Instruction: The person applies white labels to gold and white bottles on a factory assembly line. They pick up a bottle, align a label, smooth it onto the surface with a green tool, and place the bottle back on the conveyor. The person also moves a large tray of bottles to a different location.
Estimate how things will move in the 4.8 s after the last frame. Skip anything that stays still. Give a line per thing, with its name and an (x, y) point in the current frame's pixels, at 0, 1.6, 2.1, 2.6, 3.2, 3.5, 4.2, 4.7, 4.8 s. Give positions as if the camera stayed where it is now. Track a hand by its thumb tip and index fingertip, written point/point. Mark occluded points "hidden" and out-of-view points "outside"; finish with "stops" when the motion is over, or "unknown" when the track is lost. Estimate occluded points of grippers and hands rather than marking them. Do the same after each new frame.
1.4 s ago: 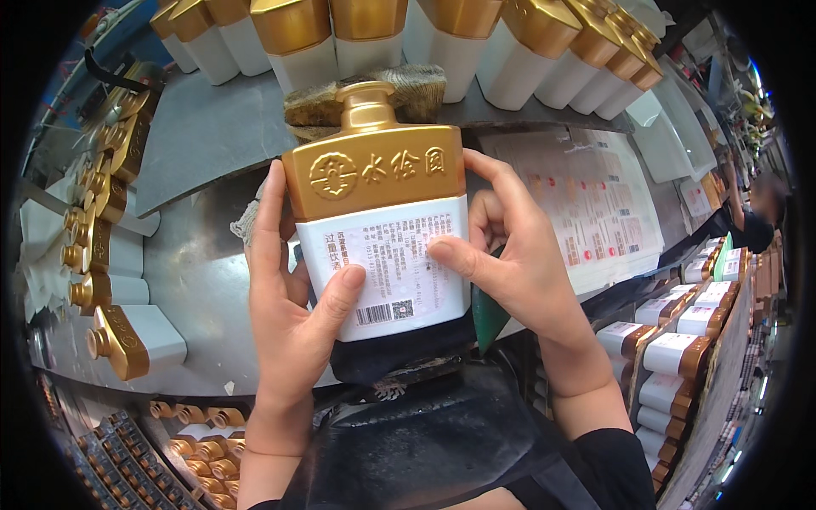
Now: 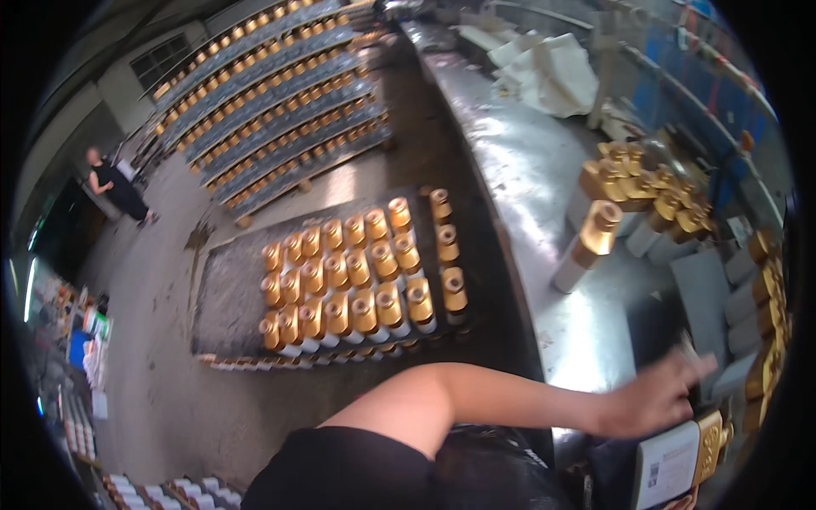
left hand: (680, 415)/(706, 357) (482, 109)/(454, 86) (483, 115)/(457, 89) (470, 124)/(453, 109) (466, 110)/(450, 100) (473, 129)/(467, 133) (610, 218)/(625, 200) (673, 451)/(708, 401) (676, 450)/(709, 398)

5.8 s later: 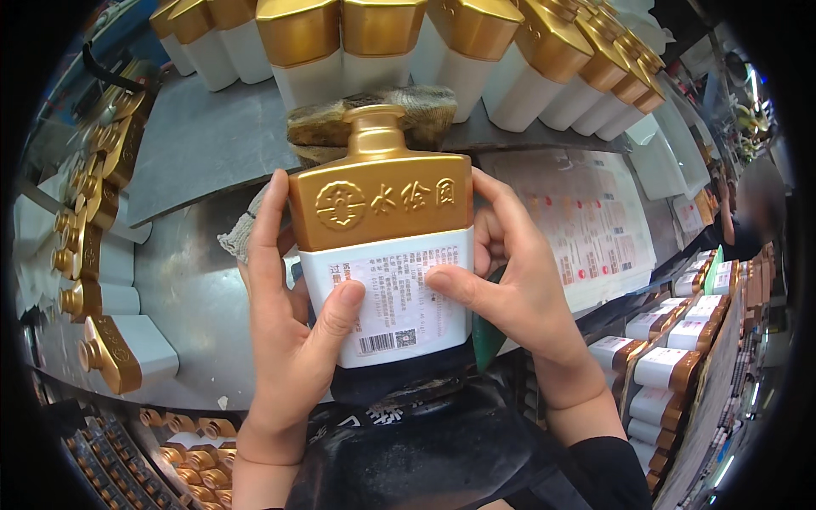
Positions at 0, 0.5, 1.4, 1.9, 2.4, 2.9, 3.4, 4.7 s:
gold and white bottle: (385, 249) (384, 249) (383, 249) (402, 238) (407, 241) (387, 248) (386, 248) (373, 249)
green plastic scraper: (486, 338) (529, 314) (490, 339) (493, 325) (539, 271) (569, 229) (565, 258) (303, 346)
left hand: (360, 279)/(282, 186) (313, 294)/(264, 198) (367, 295)/(283, 185) (374, 284)/(292, 187) (408, 339)/(309, 231) (325, 326)/(293, 234) (397, 343)/(287, 229) (264, 302)/(262, 233)
right hand: (429, 275)/(462, 177) (488, 231)/(469, 188) (435, 277)/(471, 177) (445, 256)/(473, 166) (473, 242)/(472, 160) (582, 152)/(527, 162) (574, 238)/(559, 186) (371, 311)/(350, 299)

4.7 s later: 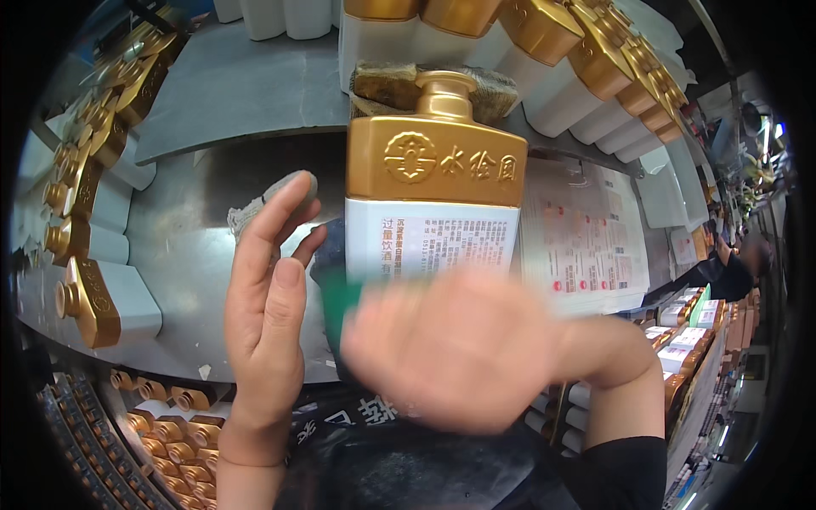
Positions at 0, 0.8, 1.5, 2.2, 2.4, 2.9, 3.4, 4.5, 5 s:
gold and white bottle: (433, 207) (433, 207) (421, 231) (445, 218) (415, 237) (389, 239) (363, 211) (338, 234) (393, 205)
green plastic scraper: (338, 306) (357, 314) (520, 129) (594, 180) (634, 270) (517, 355) (586, 288) (561, 203) (608, 289)
label with red logo: hidden hidden hidden hidden hidden hidden (559, 220) (529, 176) (585, 228)
left hand: (290, 255)/(295, 183) (237, 275)/(281, 219) (411, 330)/(367, 223) (439, 323)/(489, 262) (406, 339)/(354, 222) (398, 343)/(320, 210) (271, 250)/(252, 199) (249, 270)/(219, 211) (414, 322)/(303, 186)
right hand: (416, 274)/(405, 255) (414, 350)/(397, 350) (464, 58)/(477, 67) (555, 98)/(529, 94) (618, 200)/(596, 211) (478, 292)/(493, 201) (587, 243)/(579, 229) (543, 176)/(542, 163) (599, 227)/(603, 226)

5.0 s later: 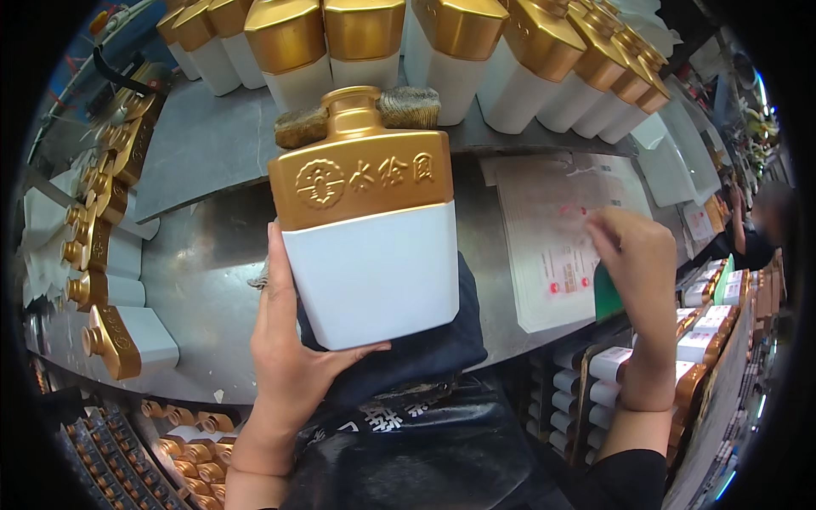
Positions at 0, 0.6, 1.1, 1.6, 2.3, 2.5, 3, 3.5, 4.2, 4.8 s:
gold and white bottle: (367, 229) (380, 220) (381, 219) (418, 204) (414, 201) (409, 208) (382, 220) (377, 230) (369, 223) (361, 217)
green plastic scraper: (606, 293) (475, 344) (479, 324) hidden hidden hidden (489, 341) (481, 349) (473, 343) (476, 357)
label with red logo: (570, 229) (378, 279) (393, 266) (384, 266) (379, 277) (373, 296) (380, 267) (375, 277) stops
left hand: (387, 342)/(268, 227) (367, 301)/(275, 199) (343, 227)/(276, 151) (297, 309)/(274, 238) (311, 324)/(291, 254) (294, 321)/(273, 252) (344, 289)/(276, 193) (353, 287)/(278, 194) (353, 313)/(346, 250) (333, 299)/(325, 236)
right hand: (591, 226)/(595, 223) (443, 252)/(455, 237) (422, 242)/(465, 162) (493, 238)/(490, 202) (501, 248)/(486, 211) (509, 239)/(495, 198) (431, 274)/(464, 177) (421, 282)/(449, 186) (416, 283)/(450, 190) (425, 293)/(450, 198)

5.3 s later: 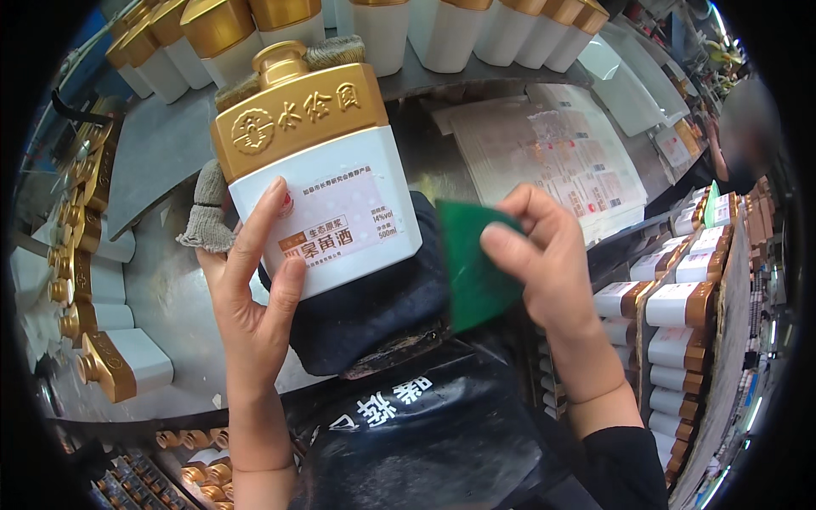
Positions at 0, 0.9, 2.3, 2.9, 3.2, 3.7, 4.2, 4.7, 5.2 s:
green plastic scraper: (478, 261) (442, 290) (439, 287) (440, 287) (439, 286) (474, 266) (463, 256) (462, 258) (464, 274)
left hand: (300, 259)/(276, 196) (299, 257)/(267, 192) (295, 258)/(211, 186) (298, 260)/(215, 189) (294, 260)/(216, 188) (262, 259)/(206, 189) (301, 231)/(226, 163) (314, 258)/(234, 177) (329, 252)/(238, 173)
right hand: (489, 229)/(488, 211) (446, 268)/(458, 256) (441, 265)/(455, 255) (440, 265)/(454, 257) (439, 265)/(453, 257) (480, 233)/(484, 222) (392, 210)/(444, 196) (396, 222)/(445, 201) (396, 233)/(449, 205)

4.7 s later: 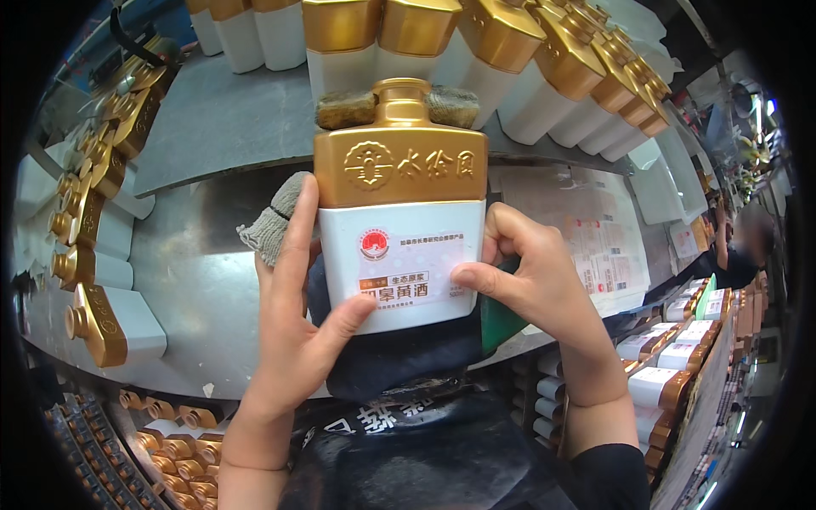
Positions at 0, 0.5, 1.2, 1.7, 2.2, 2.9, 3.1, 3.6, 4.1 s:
green plastic scraper: (500, 319) (497, 332) (517, 322) (558, 246) (477, 342) (474, 338) (474, 338) (563, 221) (474, 292)
left hand: (379, 294)/(309, 189) (392, 290)/(314, 186) (370, 285)/(307, 186) (385, 291)/(403, 235) (384, 284)/(414, 232) (380, 286)/(409, 233) (382, 286)/(412, 233) (357, 304)/(300, 205) (377, 298)/(323, 208)
right hand: (454, 276)/(495, 265) (450, 285)/(496, 269) (499, 254)/(495, 258) (597, 210)/(560, 215) (478, 326)/(491, 315) (475, 323)/(488, 315) (475, 322)/(488, 314) (577, 196)/(561, 175) (481, 283)/(487, 236)

